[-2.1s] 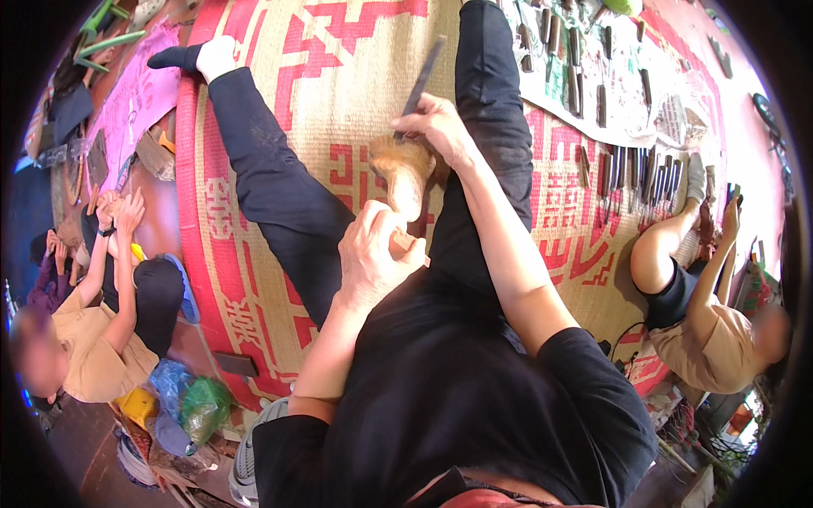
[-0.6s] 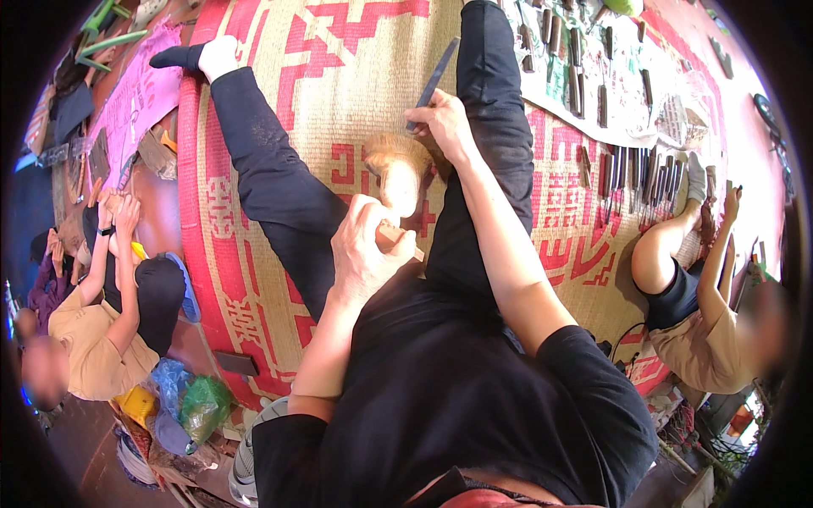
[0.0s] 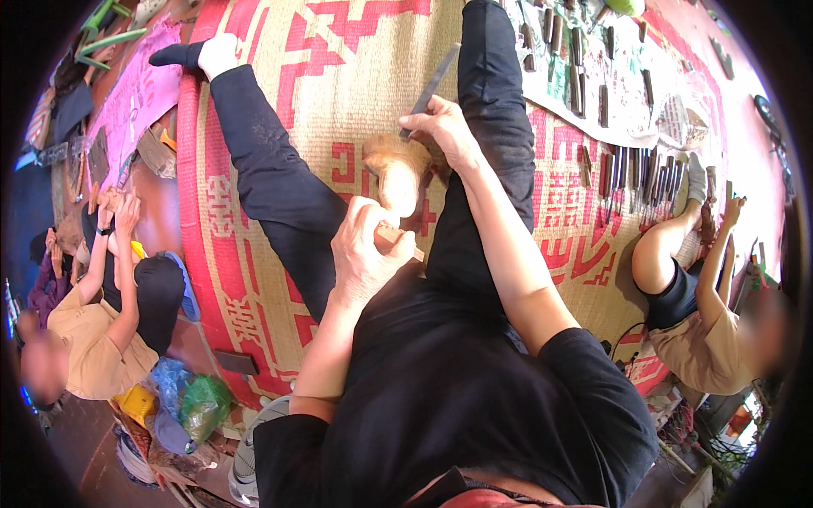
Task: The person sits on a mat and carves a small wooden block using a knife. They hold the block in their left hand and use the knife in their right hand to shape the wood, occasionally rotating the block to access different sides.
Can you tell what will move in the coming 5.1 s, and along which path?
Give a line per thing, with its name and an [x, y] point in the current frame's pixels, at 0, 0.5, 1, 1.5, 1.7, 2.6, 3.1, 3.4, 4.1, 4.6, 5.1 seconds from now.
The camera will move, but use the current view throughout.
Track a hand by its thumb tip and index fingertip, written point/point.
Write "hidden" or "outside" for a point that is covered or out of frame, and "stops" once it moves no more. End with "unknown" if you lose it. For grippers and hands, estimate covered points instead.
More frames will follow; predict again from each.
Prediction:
carved wooden figurine: [398, 190] [393, 189] [387, 190] [378, 186] [378, 187] [382, 186] [381, 188] [383, 185] [384, 182] [387, 178] [384, 189]
flat steel carving knife: [429, 89] [423, 96] [419, 101] [427, 86] [409, 97] [432, 92] [418, 95] [434, 88] [437, 98] [433, 94] [416, 104]
left hand: [407, 232]/[389, 220] [401, 228]/[380, 219] [391, 221]/[371, 215] [374, 205]/[354, 205] [374, 205]/[354, 207] [374, 205]/[356, 205] [374, 208]/[357, 209] [375, 205]/[361, 207] [385, 213]/[371, 193] [405, 236]/[386, 207] [401, 218]/[375, 206]
right hand: [404, 120]/[405, 117] [402, 133]/[400, 127] [396, 133]/[394, 124] [403, 110]/[407, 110] [392, 124]/[393, 118] [403, 114]/[409, 111] [393, 128]/[390, 121] [408, 108]/[410, 107] [408, 116]/[412, 116] [403, 117]/[407, 116] [391, 135]/[395, 131]

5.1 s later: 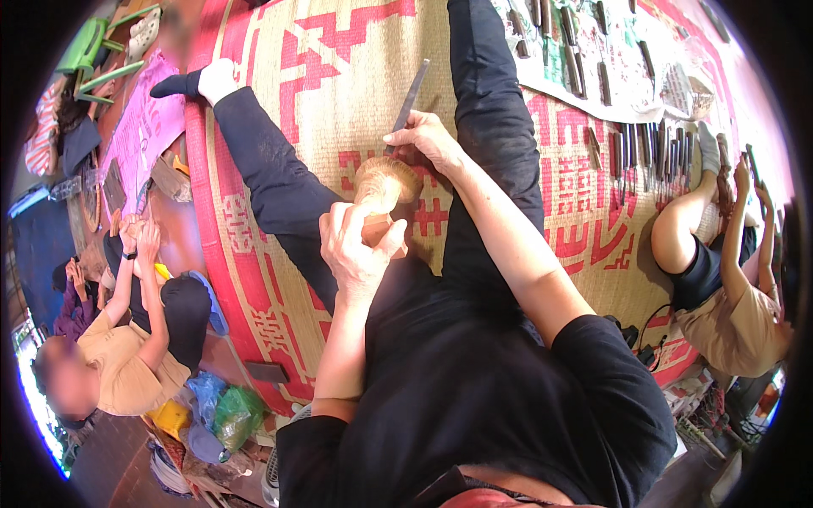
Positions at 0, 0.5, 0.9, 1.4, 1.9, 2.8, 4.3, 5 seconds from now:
carved wooden figurine: [382, 194] [383, 199] [383, 199] [382, 199] [380, 199] [378, 198] [359, 196] [331, 189]
left hand: [402, 220]/[376, 211] [410, 230]/[383, 222] [411, 230]/[384, 223] [405, 229]/[379, 222] [399, 225]/[374, 219] [398, 220]/[374, 214] [355, 215]/[337, 213] [280, 202]/[292, 202]

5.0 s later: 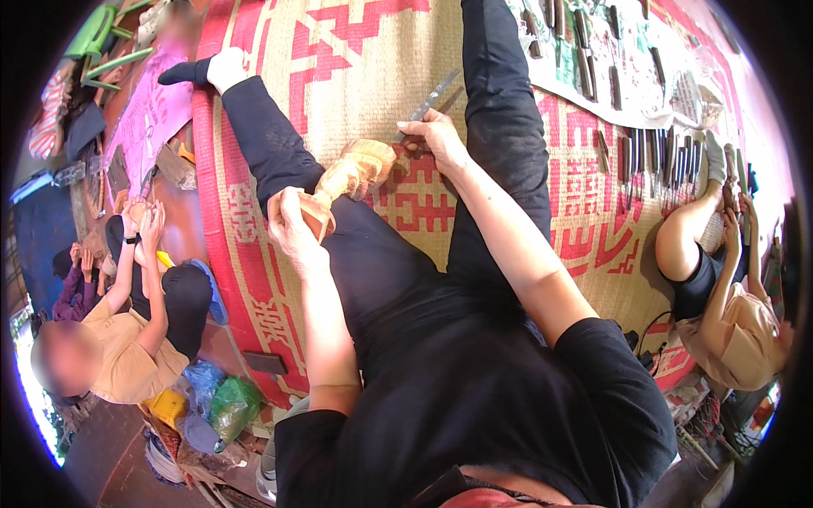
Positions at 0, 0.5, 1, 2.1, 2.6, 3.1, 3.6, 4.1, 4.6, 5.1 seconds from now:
carved wooden figurine: [339, 180] [336, 179] [336, 180] [336, 180] [337, 180] [337, 179] [337, 180] [338, 184] [363, 178] [367, 182]
flat steel carving knife: [428, 103] [423, 104] [422, 107] [420, 107] [420, 107] [420, 108] [420, 106] [431, 98] [447, 95] [433, 101]
left hand: [287, 191]/[299, 192] [280, 191]/[296, 191] [284, 193]/[296, 194] [279, 194]/[296, 193] [280, 193]/[297, 193] [280, 194]/[296, 194] [284, 187]/[296, 184] [286, 197]/[302, 205] [312, 197]/[326, 206] [327, 200]/[335, 208]

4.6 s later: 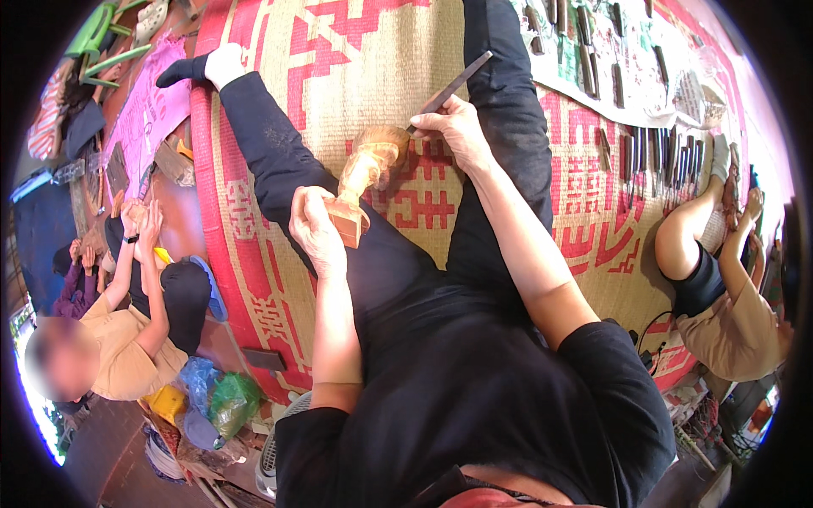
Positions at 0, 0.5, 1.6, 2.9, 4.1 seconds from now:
flat steel carving knife: [448, 91] [434, 97] [455, 83] [427, 95] [418, 89]
left hand: [310, 193]/[325, 203] [326, 197]/[333, 205] [328, 196]/[336, 205] [312, 194]/[328, 201] [316, 199]/[330, 206]
right hand: [416, 117]/[420, 114] [402, 131]/[405, 124] [416, 111]/[419, 109] [399, 117]/[401, 112] [396, 117]/[395, 112]

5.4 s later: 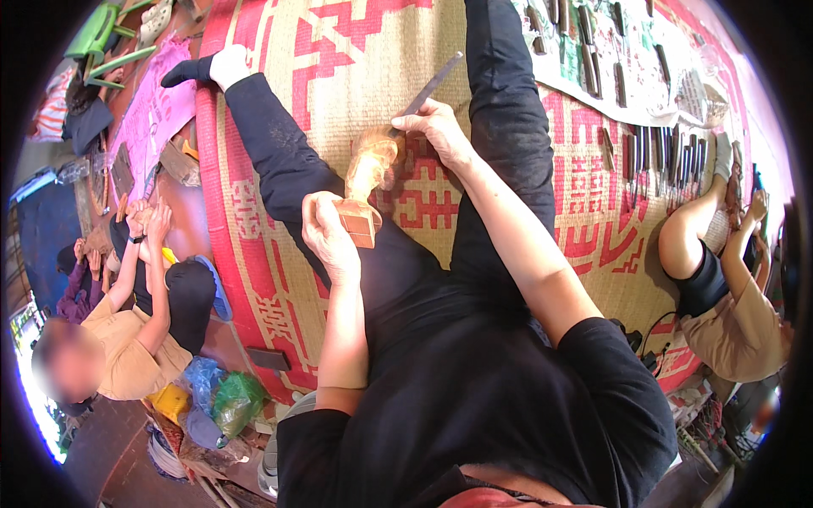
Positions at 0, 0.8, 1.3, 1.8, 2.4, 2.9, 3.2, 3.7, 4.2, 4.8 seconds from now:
carved wooden figurine: [366, 179] [362, 178] [353, 181] [352, 178] [352, 178] [352, 176] [349, 178] stops
flat steel carving knife: [427, 93] [437, 95] [419, 96] [417, 98] [417, 97] [426, 94] [416, 100] [414, 102] [415, 107] [430, 99]
left hand: [321, 197]/[334, 204] [311, 203]/[328, 202] [298, 203]/[316, 203] [297, 200]/[314, 198] [295, 198]/[314, 199] [295, 196]/[309, 194] [294, 198]/[308, 195] [292, 198]/[306, 195] [290, 196]/[305, 194] [282, 192]/[298, 189]
right hand: [399, 120]/[399, 114] [402, 115]/[407, 114] [386, 120]/[386, 115] [384, 124]/[384, 119] [386, 118]/[388, 116] [392, 115]/[393, 111] [383, 125]/[383, 120] [383, 125]/[382, 120] [382, 133]/[382, 127] [392, 119]/[395, 117]

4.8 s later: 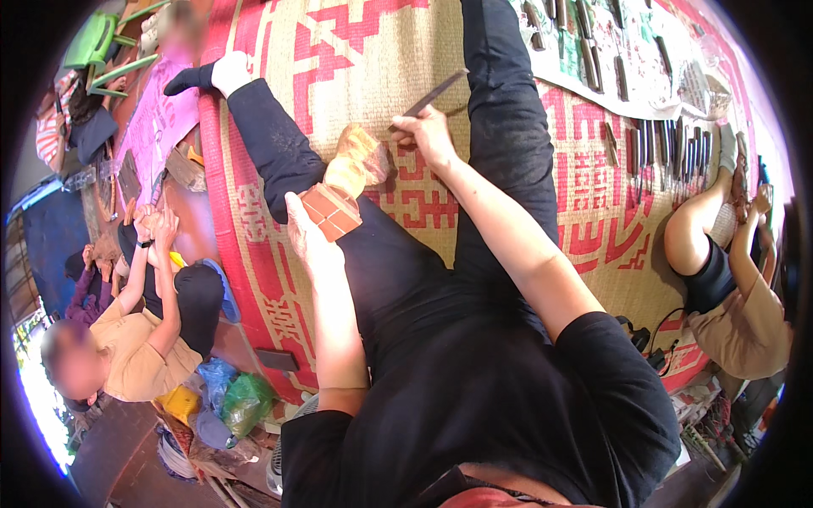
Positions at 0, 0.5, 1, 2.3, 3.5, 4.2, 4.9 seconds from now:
carved wooden figurine: [346, 179] [363, 178] [370, 187] [372, 187] [369, 189] [372, 192] [374, 196]
flat steel carving knife: [428, 99] [444, 89] [421, 97] [430, 98] [416, 102] [428, 93] [419, 102]
left hand: [284, 197]/[300, 193] [290, 201]/[304, 191] [303, 203]/[320, 193] [305, 204]/[323, 193] [303, 209]/[318, 197] [308, 213]/[322, 202] [309, 216]/[327, 208]
right hand: [392, 121]/[394, 118] [408, 109]/[412, 109] [394, 130]/[394, 126] [401, 124]/[401, 120] [392, 132]/[391, 126] [398, 118]/[401, 117] [400, 146]/[393, 132]

